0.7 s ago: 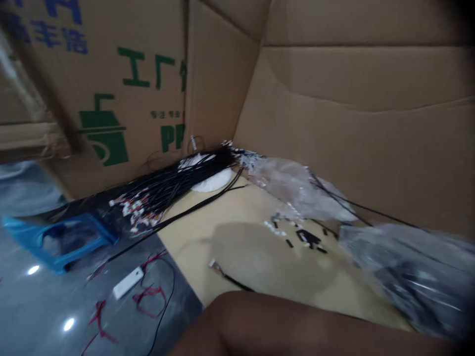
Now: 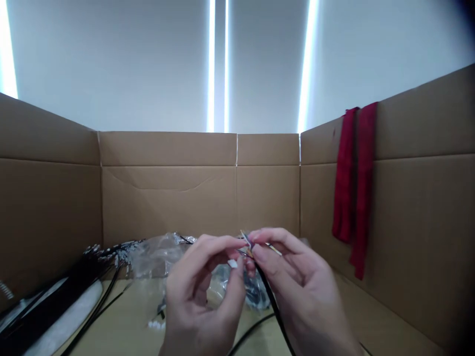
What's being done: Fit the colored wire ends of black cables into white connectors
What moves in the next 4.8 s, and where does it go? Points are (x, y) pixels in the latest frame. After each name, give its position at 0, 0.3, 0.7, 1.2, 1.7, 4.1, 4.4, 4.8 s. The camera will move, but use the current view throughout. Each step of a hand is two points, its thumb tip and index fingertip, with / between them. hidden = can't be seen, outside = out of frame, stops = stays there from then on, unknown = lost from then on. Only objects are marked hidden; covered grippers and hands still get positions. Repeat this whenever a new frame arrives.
black cable with colored wire ends: (273, 305) (249, 254) (263, 317) (265, 317) (259, 321) (223, 308) (223, 307) (227, 312)
small white connector: (232, 263) (223, 259) (222, 255) (226, 261) (218, 264) (203, 231) (205, 233) (212, 245)
left hand: (242, 256)/(248, 247) (234, 256)/(233, 229) (241, 260)/(245, 250) (238, 265)/(248, 253) (234, 262)/(238, 257) (204, 233)/(207, 228) (207, 235)/(210, 229) (215, 246)/(223, 239)
right hand: (251, 249)/(253, 241) (251, 260)/(254, 251) (243, 262)/(239, 256) (239, 264)/(240, 263) (232, 272)/(230, 278) unknown

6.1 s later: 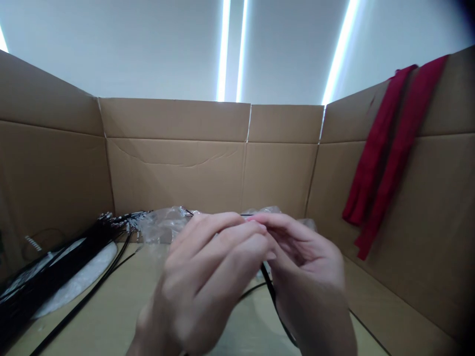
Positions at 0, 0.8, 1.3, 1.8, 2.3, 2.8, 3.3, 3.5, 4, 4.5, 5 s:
black cable with colored wire ends: (271, 290) (289, 296) (293, 296) (256, 235) (278, 295) (289, 310) (273, 315) (263, 317) (254, 316) (246, 294) (235, 313)
small white connector: hidden hidden hidden (228, 231) (231, 234) (245, 251) (247, 257) (250, 257) (239, 238) hidden hidden
left hand: (244, 250)/(268, 246) (257, 262)/(280, 257) (240, 240)/(264, 236) (248, 233)/(258, 231) (244, 235)/(262, 230) (259, 253)/(273, 240) (260, 257)/(267, 264) (259, 259)/(273, 271) (244, 240)/(253, 256) (238, 221)/(239, 230) (248, 233)/(253, 257)
right hand: (244, 227)/(253, 221) (266, 239)/(273, 230) (266, 231)/(271, 225) (262, 248)/(256, 250) (257, 242)/(260, 239) (262, 255)/(270, 256) (262, 262)/(263, 279) (263, 285)/(258, 285) (254, 265)/(251, 277) (239, 249)/(240, 253) (247, 270)/(242, 280)

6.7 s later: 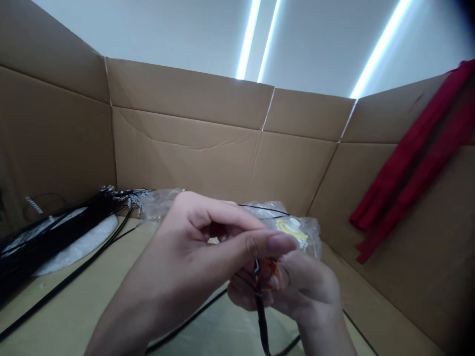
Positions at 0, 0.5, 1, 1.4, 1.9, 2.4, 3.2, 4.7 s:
black cable with colored wire ends: (262, 320) (251, 304) (264, 294) (267, 296) (266, 306) (263, 315) (263, 324) (264, 327)
left hand: (298, 237)/(295, 277) (278, 211)/(273, 248) (261, 203)/(261, 222) (266, 217)/(270, 234) (281, 228)/(292, 241) (290, 240)/(282, 251) (293, 246)/(285, 259) (298, 253)/(277, 262)
right hand: (260, 276)/(266, 288) (251, 245)/(245, 257) (252, 235)/(244, 228) (258, 237)/(256, 240) (266, 255)/(257, 257) (266, 259)/(257, 257) (268, 274)/(258, 275) (267, 276)/(253, 275)

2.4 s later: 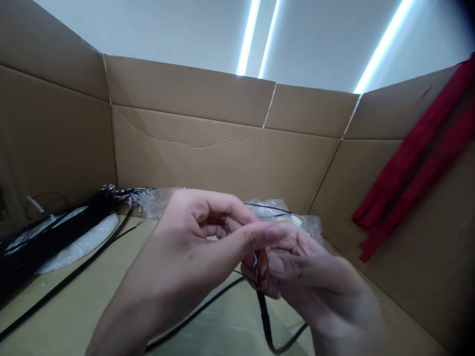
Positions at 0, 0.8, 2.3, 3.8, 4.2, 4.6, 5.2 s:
black cable with colored wire ends: (265, 316) (265, 326) (266, 329) (266, 313) (268, 315) (267, 309) (271, 309)
left hand: (293, 239)/(285, 250) (297, 245)/(288, 259) (302, 252)/(279, 262) (269, 222)/(261, 253) (275, 210)/(264, 243) (271, 218)/(261, 246) (274, 228)/(265, 256)
right hand: (268, 259)/(259, 256) (270, 274)/(259, 274) (270, 277)/(254, 275) (259, 244)/(254, 257) (257, 234)/(255, 260) (258, 238)/(258, 252) (260, 239)/(261, 255)

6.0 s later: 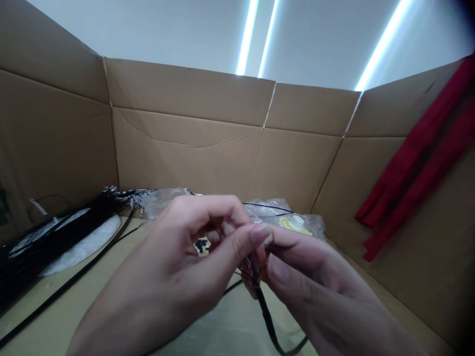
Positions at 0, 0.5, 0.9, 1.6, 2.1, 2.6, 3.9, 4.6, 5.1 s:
black cable with colored wire ends: (266, 316) (251, 307) (254, 304) (258, 307) (263, 311) (257, 312) (256, 318) (254, 320) (249, 318)
left hand: (268, 229)/(262, 259) (243, 222)/(232, 244) (248, 221)/(241, 243) (265, 228)/(245, 265) (273, 225)/(245, 266) (262, 207)/(255, 263) (267, 213)/(251, 259) (260, 224)/(249, 268) (266, 218)/(250, 263)
right hand: (257, 254)/(260, 270) (241, 240)/(231, 250) (244, 248)/(240, 247) (247, 247)/(242, 248) (249, 249)/(257, 258) (252, 256)/(254, 267) (254, 262)/(264, 278) (257, 267)/(266, 276) (250, 256)/(264, 280)

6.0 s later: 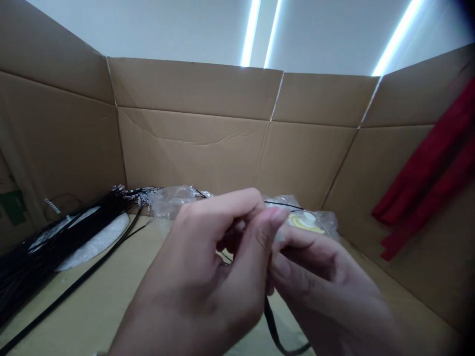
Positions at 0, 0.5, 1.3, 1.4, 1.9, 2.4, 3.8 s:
black cable with colored wire ends: (271, 322) (287, 336) (294, 333) (296, 333) hidden (293, 314) (302, 324)
small white connector: (279, 240) (286, 238) (307, 259) (309, 258) (300, 245) (283, 239) (300, 243)
left hand: (283, 211)/(259, 264) (271, 220)/(261, 257) (291, 246)/(285, 249) (286, 248)/(278, 214) (281, 231)/(301, 220) (280, 216)/(270, 262) (290, 192)/(276, 242)
right hand: (267, 248)/(264, 251) (268, 255)/(292, 257) (288, 268)/(275, 258) (287, 267)/(272, 254) (291, 272)/(290, 277) (275, 244)/(285, 243) (291, 245)/(297, 278)

